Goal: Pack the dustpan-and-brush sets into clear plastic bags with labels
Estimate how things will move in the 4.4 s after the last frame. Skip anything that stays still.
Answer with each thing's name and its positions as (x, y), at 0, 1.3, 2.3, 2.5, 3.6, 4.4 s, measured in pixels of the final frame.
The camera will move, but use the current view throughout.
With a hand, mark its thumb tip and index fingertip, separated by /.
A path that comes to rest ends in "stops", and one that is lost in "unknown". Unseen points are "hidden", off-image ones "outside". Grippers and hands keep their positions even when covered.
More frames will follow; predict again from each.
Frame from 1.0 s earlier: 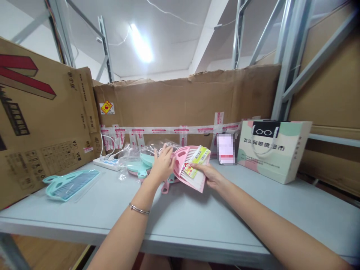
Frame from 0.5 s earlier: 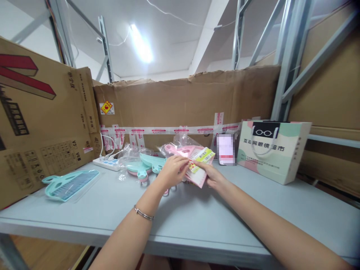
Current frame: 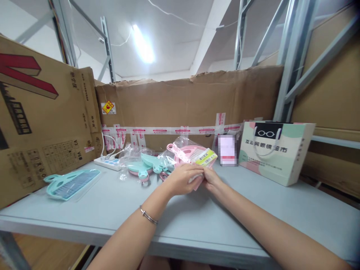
pink dustpan-and-brush set with label: hidden (189, 162) (186, 165) (188, 167) (187, 157) (187, 150)
clear plastic bag: (187, 152) (186, 157) (185, 163) (187, 165) (187, 156) (187, 150)
left hand: (196, 173)/(204, 171) (190, 165)/(187, 163) (180, 160)/(179, 165) (181, 161)/(181, 166) (178, 160)/(175, 161) (172, 152)/(175, 155)

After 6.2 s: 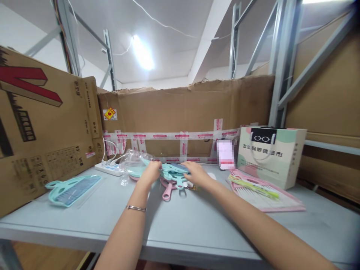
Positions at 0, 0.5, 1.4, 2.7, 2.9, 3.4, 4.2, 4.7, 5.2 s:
teal dustpan: (165, 170) (166, 172) (169, 178) (174, 170) (169, 163) (169, 163) (171, 163) (172, 159) (176, 160)
teal hand brush: (179, 168) (182, 152) (174, 178) (173, 172) (169, 164) (169, 164) (170, 165) (170, 163) (174, 163)
yellow-green label card with white back: (211, 176) (211, 176) (211, 176) (211, 176) (211, 176) (216, 186) (206, 162) (180, 158) (179, 161)
right hand: (187, 173)/(182, 166) (186, 156)/(184, 152) (170, 165)/(165, 154) (197, 158)/(196, 161) (207, 178)/(210, 171) (208, 185)/(213, 173) (207, 156)/(208, 146) (183, 175)/(170, 166) (185, 159)/(189, 158)

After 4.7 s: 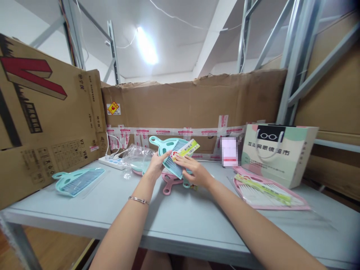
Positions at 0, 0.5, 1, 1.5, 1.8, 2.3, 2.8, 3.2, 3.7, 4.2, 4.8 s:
teal dustpan: (175, 154) (179, 155) (186, 159) (187, 160) (184, 160) (189, 153) (189, 150) (185, 157) (185, 163) (183, 162) (183, 152)
teal hand brush: (175, 155) (180, 156) (186, 159) (188, 160) (185, 160) (189, 153) (189, 150) (185, 157) (185, 163) (183, 162) (183, 152)
yellow-green label card with white back: (186, 151) (185, 154) (194, 156) (194, 156) (191, 156) (197, 154) (197, 153) (188, 158) (183, 160) (179, 156) (178, 148)
clear plastic bag: (138, 156) (138, 156) (138, 157) (157, 148) (167, 146) (175, 139) (178, 139) (180, 146) (183, 159) (182, 159) (183, 151)
left hand: (173, 151)/(171, 149) (179, 157)/(175, 150) (149, 166)/(149, 165) (155, 149)/(158, 150) (170, 153)/(174, 151) (180, 158)/(184, 155) (171, 148)/(167, 147) (182, 159)/(176, 153) (175, 161)/(174, 162) stops
right hand: (185, 170)/(173, 161) (188, 155)/(192, 154) (190, 159)/(190, 156) (191, 159)/(193, 156) (188, 160)/(188, 157) (190, 156)/(190, 152) (190, 154)/(192, 150) (193, 154)/(196, 152) (193, 159)/(191, 160) (193, 161)/(194, 160) (195, 158)/(198, 158)

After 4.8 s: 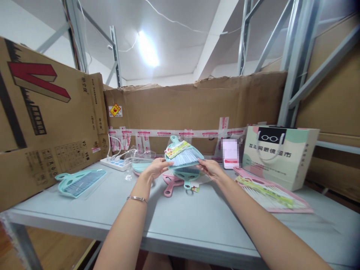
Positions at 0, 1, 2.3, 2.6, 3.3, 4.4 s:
teal dustpan: (183, 154) (185, 156) (183, 157) (187, 160) (178, 155) (181, 154)
yellow-green label card with white back: (178, 149) (179, 152) (177, 155) (177, 158) (170, 155) (173, 153)
clear plastic bag: (183, 153) (185, 156) (183, 157) (187, 160) (178, 155) (181, 154)
right hand: (195, 160)/(198, 159) (194, 163)/(198, 160) (186, 159)/(189, 158) (179, 167)/(181, 163) (181, 165)/(179, 168) (187, 160)/(189, 166)

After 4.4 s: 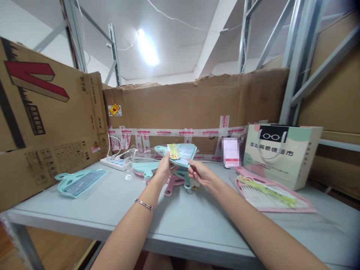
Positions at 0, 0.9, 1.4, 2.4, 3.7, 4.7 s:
yellow-green label card with white back: (173, 152) (168, 154) (172, 154) (178, 154) (177, 151) (169, 143)
clear plastic bag: (181, 154) (175, 156) (175, 156) (182, 156) (181, 155) (174, 148)
left hand: (169, 151)/(174, 155) (155, 153)/(155, 155) (157, 151)/(156, 155) (175, 159)/(173, 157) (169, 152)/(164, 158) (160, 149)/(157, 156)
right hand: (187, 160)/(189, 165) (182, 163)/(185, 169) (184, 163)/(187, 168) (185, 160)/(188, 155) (185, 172)/(190, 148) (187, 163)/(183, 158)

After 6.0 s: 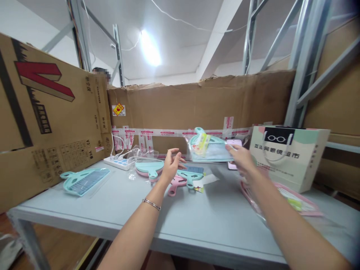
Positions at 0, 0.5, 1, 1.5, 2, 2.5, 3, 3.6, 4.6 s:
teal dustpan: (208, 149) (262, 185) (269, 184) stops
teal hand brush: (208, 148) (262, 184) (268, 184) stops
yellow-green label card with white back: (202, 144) (249, 178) stops
clear plastic bag: (207, 149) (262, 185) (269, 184) stops
teal dustpan: (149, 167) (149, 167) (149, 167) (150, 165) (197, 159) (180, 152) (162, 151) (202, 173) (182, 157)
teal hand brush: (190, 175) (190, 175) (190, 175) (190, 175) (190, 175) (190, 175) (195, 163) (202, 172) (181, 156)
left hand: (181, 153)/(178, 152) (164, 147)/(165, 148) (155, 151)/(160, 153) (163, 165)/(161, 166) (179, 159)/(183, 160) (164, 149)/(165, 148) (150, 148)/(149, 143) (194, 162)/(194, 157) (166, 150)/(165, 149)
right hand: (224, 144)/(224, 147) (275, 179)/(281, 181) (218, 162)/(217, 159) (197, 167)/(195, 166) (203, 163)/(203, 161) (193, 169)/(192, 170) (199, 160)/(196, 160) (202, 156)/(210, 150) (205, 155)/(203, 159)

